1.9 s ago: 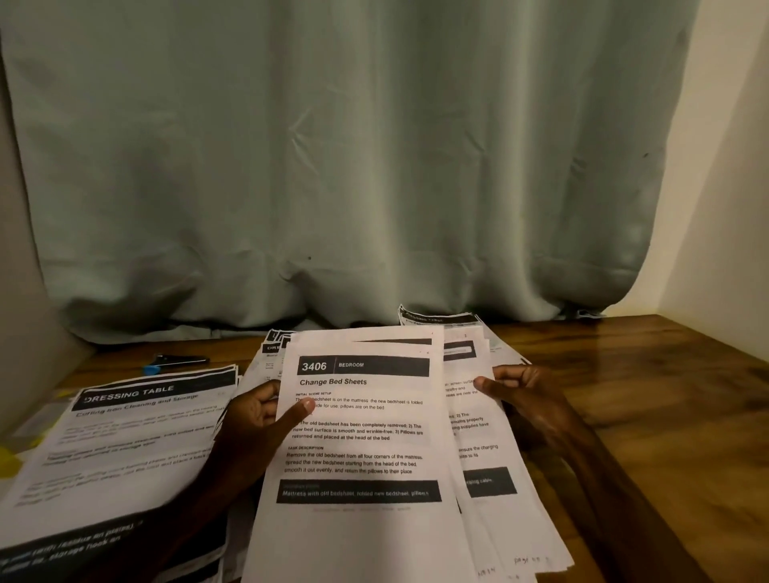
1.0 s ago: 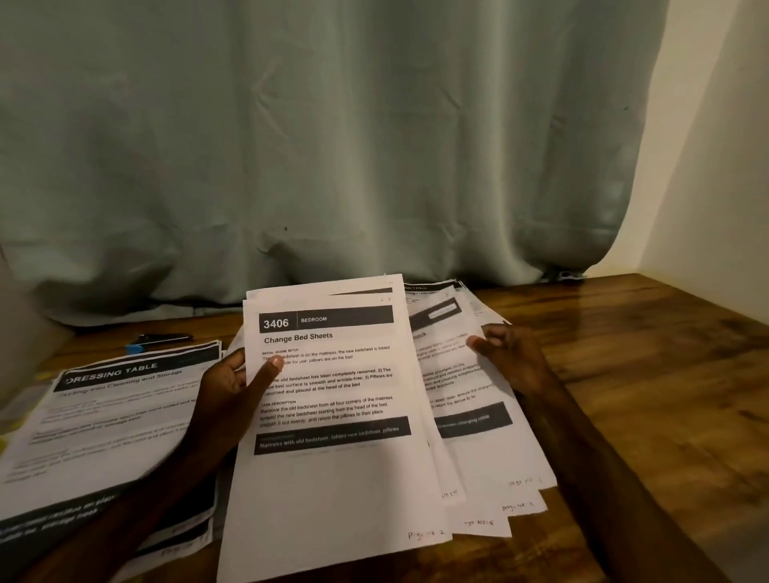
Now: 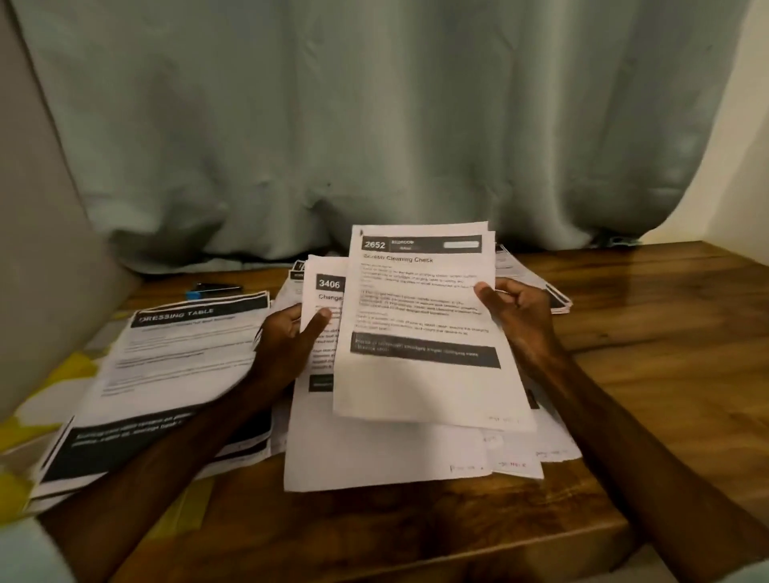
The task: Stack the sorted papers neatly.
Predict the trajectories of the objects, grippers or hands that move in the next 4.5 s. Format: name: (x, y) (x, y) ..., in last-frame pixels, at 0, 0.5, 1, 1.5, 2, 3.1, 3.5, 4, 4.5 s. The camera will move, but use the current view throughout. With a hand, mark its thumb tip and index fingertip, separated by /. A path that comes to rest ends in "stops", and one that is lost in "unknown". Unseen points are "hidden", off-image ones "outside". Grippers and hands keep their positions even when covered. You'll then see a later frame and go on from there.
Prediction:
stack of printed bedroom task sheets: (327, 403) (382, 370) (383, 371) (364, 354) (362, 360) (372, 380) (373, 379) (374, 369) (377, 375)
Empty Suitcase sheet: (553, 435) (553, 435) (553, 435) (553, 435) (508, 374) (514, 347) (525, 333) (520, 313) (514, 297)
left hand: (324, 313)/(327, 307) (300, 300)/(318, 302) (336, 322)/(336, 307) (315, 310)/(315, 299) (318, 311)/(317, 302) (333, 318)/(328, 307) stops
right hand: (478, 287)/(475, 283) (435, 315)/(456, 341) (433, 315)/(452, 338) (525, 297)/(522, 297) (485, 332)/(502, 333) (498, 314)/(507, 312) (511, 300)/(517, 295) (497, 303)/(512, 291) (523, 294)/(530, 287)

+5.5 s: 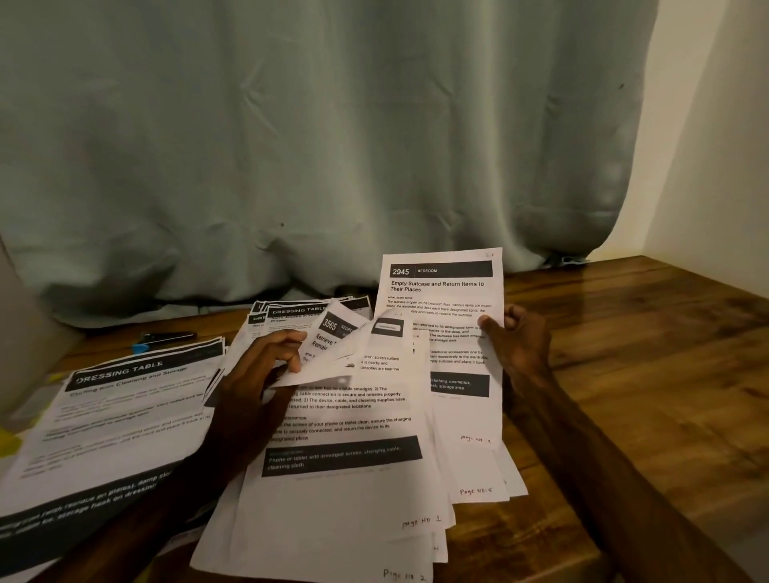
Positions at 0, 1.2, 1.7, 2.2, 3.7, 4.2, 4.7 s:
stack of printed bedroom task sheets: (339, 430) (332, 422) (308, 395) (321, 398) (330, 423) (336, 406) (349, 392)
Empty Suitcase sheet: (445, 346) (529, 285) (434, 337) (417, 393) hidden hidden hidden
left hand: (292, 373)/(288, 365) (289, 358)/(290, 352) (256, 339)/(262, 339) (262, 342)/(263, 339) (286, 353)/(279, 349) (285, 346)/(272, 331) (315, 355)/(311, 347)
right hand: (482, 319)/(491, 309) (564, 323)/(573, 324) (471, 317)/(477, 311) (398, 362)/(385, 345) (410, 353)/(422, 334) (402, 352)/(398, 330) (399, 337)/(391, 321)

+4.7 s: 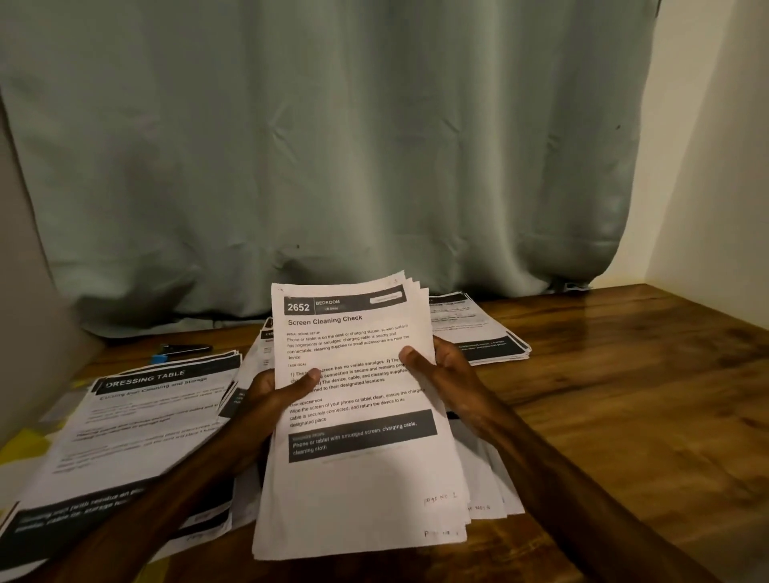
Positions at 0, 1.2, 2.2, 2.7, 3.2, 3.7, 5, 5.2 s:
stack of printed bedroom task sheets: (356, 406) (371, 363) (332, 417) (331, 422) (330, 416) (329, 406) (310, 393) (319, 387)
printed sheet with black bands: (478, 475) (478, 475) (453, 428) (456, 426) (450, 405) (450, 403) (397, 388) (388, 367)
left hand: (326, 370)/(322, 362) (336, 337)/(324, 325) (311, 391)/(301, 380) (309, 392)/(300, 384) (305, 384)/(293, 376) (306, 372)/(289, 363) (278, 363)/(290, 344) (278, 364)/(288, 343)
right hand: (405, 355)/(398, 340) (431, 346)/(427, 333) (431, 400)/(453, 357) (431, 405)/(442, 361) (441, 369)/(442, 354) (461, 358)/(456, 348) (407, 341)/(411, 328) (382, 366)/(389, 342)

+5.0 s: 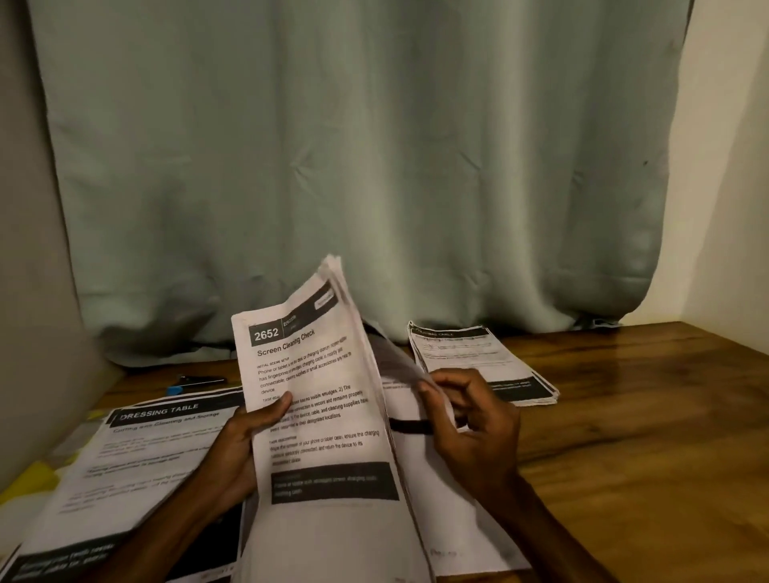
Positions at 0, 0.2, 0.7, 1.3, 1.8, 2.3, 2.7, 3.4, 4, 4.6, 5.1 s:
stack of printed bedroom task sheets: (322, 439) (331, 432) (331, 440) (341, 430) (343, 428) (345, 429) (344, 437) (336, 428) (333, 424) (333, 419) (339, 431)
printed sheet with black bands: (415, 445) (404, 421) (404, 393) (417, 363) (422, 348) hidden hidden hidden hidden hidden hidden
coffee task sheet: (493, 547) (493, 547) (493, 547) (493, 547) (493, 547) (493, 547) (493, 547) (464, 468) (445, 391) (432, 405) (433, 433)
left hand: (290, 406)/(304, 384) (290, 405)/(302, 383) (295, 409)/(303, 389) (304, 407)/(305, 389) (298, 393)/(284, 373) (295, 389)/(300, 378) (299, 396)/(304, 378) (290, 392)/(298, 374) (285, 392)/(297, 372) (280, 388)/(287, 367) (293, 394)/(296, 376)
right hand: (426, 390)/(430, 375) (398, 416)/(407, 391) (434, 378)/(431, 359) (430, 377)/(425, 359) (412, 392)/(413, 365) (414, 389)/(403, 373) (445, 372)/(438, 393) (456, 406)/(461, 399) (468, 361)/(468, 351) (445, 368)/(444, 356) (430, 373)/(426, 367)

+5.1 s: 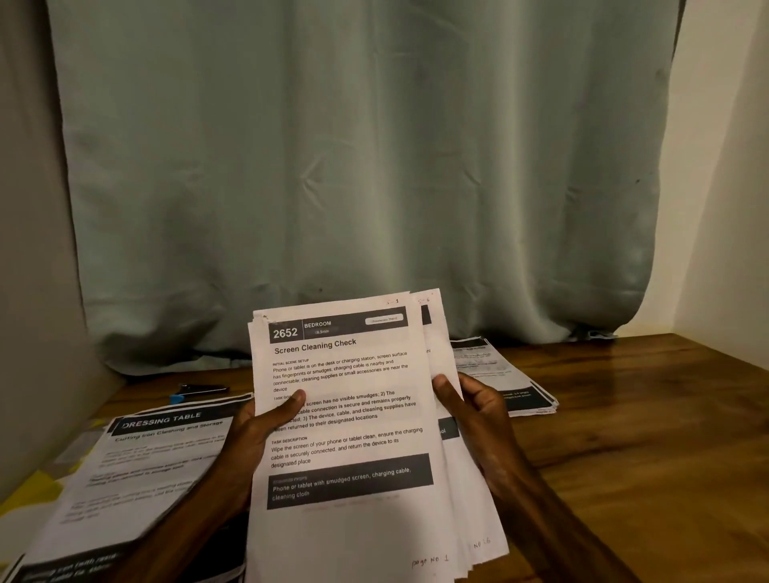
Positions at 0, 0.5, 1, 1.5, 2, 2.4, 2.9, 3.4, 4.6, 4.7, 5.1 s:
stack of printed bedroom task sheets: (346, 439) (357, 451) (354, 446) (367, 439) (413, 365) (424, 413) (427, 405) (423, 415) (429, 421) (430, 423) (445, 431)
coffee task sheet: (457, 433) (463, 472) hidden hidden hidden hidden hidden hidden hidden hidden hidden
left hand: (301, 402)/(304, 384) (307, 400)/(306, 387) (297, 396)/(299, 391) (316, 397)/(317, 379) (365, 339)/(362, 326) (386, 372)/(377, 359) (383, 362)/(374, 352) (363, 311)/(367, 314) (347, 282)/(355, 288) (346, 280)/(353, 292) (358, 293)/(361, 315)
right hand: (436, 381)/(431, 375) (436, 385)/(427, 372) (421, 395)/(409, 382) (414, 410)/(414, 383) (480, 367)/(482, 337) (488, 388)/(496, 356) (482, 380)/(489, 354) (479, 393)/(482, 370) (509, 273)/(487, 308) (500, 299)/(487, 305) (504, 417)/(496, 408)

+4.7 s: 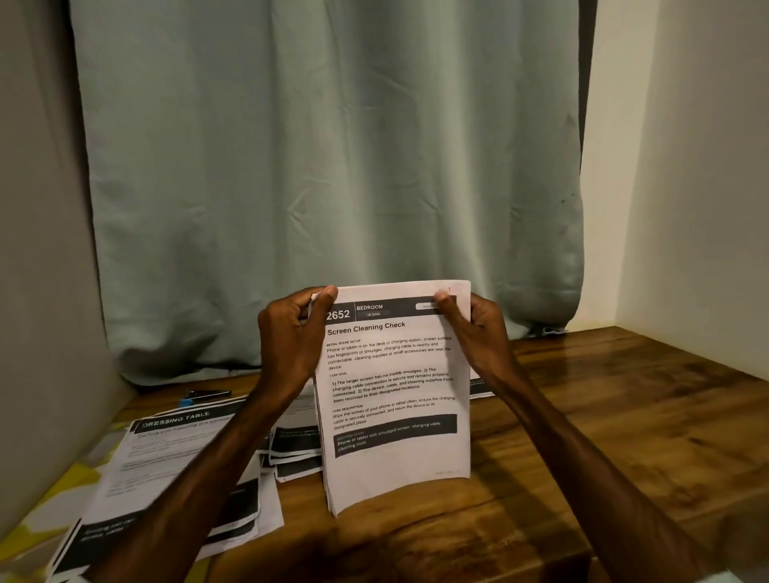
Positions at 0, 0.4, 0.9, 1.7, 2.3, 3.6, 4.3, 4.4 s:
stack of printed bedroom task sheets: (394, 391) (410, 402) (482, 402) (603, 419) stops
stack of Dressing Table sheets: (481, 387) (481, 387) (481, 387) (481, 387) (481, 387) (434, 342) (433, 327) (438, 325)
left hand: (328, 289)/(333, 298) (338, 299)/(341, 317) (444, 395)/(441, 386) (521, 439)/(529, 432) (518, 435)/(526, 428) (454, 411)/(433, 393) (441, 387)/(420, 382) (429, 373)/(411, 367)
right hand: (441, 297)/(432, 303) (452, 388)/(448, 382) (526, 418)/(521, 415) (645, 431)/(665, 417) (632, 427)/(636, 419) (467, 376)/(493, 363) (472, 367)/(476, 362) (474, 369)/(478, 362)

